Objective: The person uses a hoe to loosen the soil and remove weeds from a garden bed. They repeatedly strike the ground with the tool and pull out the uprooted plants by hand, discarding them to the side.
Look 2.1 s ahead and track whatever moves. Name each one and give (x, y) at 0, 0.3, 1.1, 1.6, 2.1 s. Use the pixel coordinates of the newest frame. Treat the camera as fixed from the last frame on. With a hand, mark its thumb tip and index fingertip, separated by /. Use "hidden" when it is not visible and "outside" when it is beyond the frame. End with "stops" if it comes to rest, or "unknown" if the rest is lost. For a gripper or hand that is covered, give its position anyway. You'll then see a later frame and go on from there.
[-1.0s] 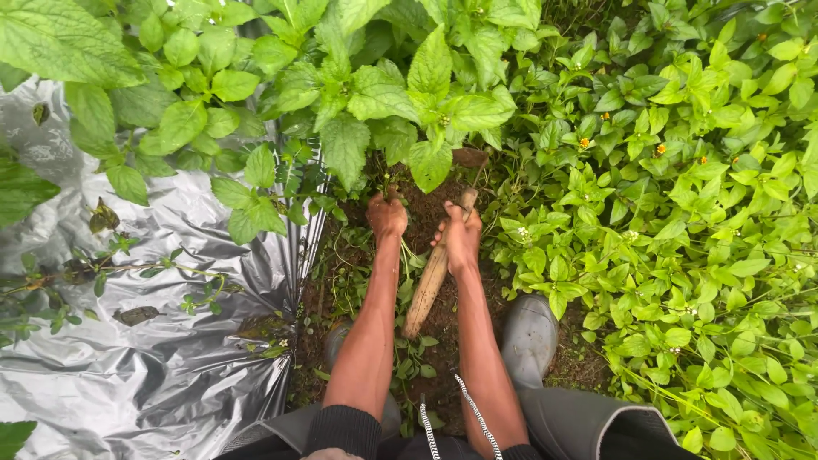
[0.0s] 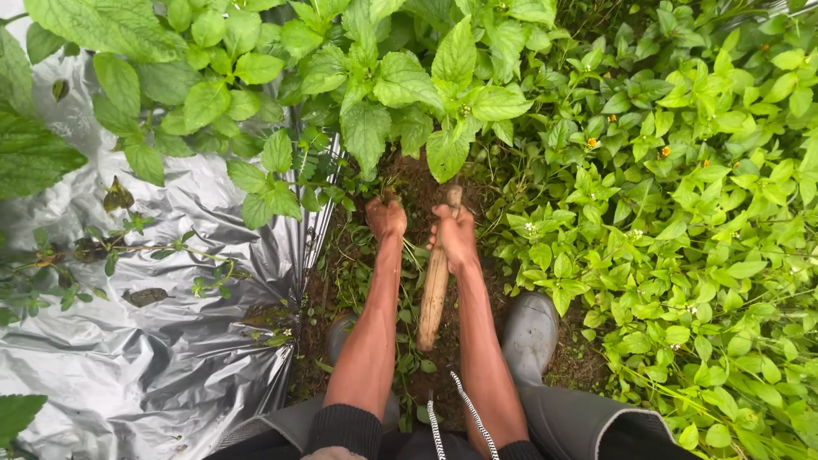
small hoe with wooden handle: (441, 256) (455, 251) (439, 264) (440, 290) (440, 370)
bunch of uprooted green weeds: (408, 287) (408, 287) (368, 258) (374, 282) (393, 326)
left hand: (394, 193)/(398, 202) (397, 200)/(408, 210) (389, 275)/(374, 279) (391, 307)/(374, 279) (401, 355)/(389, 356)
right hand: (437, 209)/(437, 215) (461, 200)/(464, 204) (435, 214)/(438, 227) (451, 223)/(454, 233) (437, 315)/(443, 321)

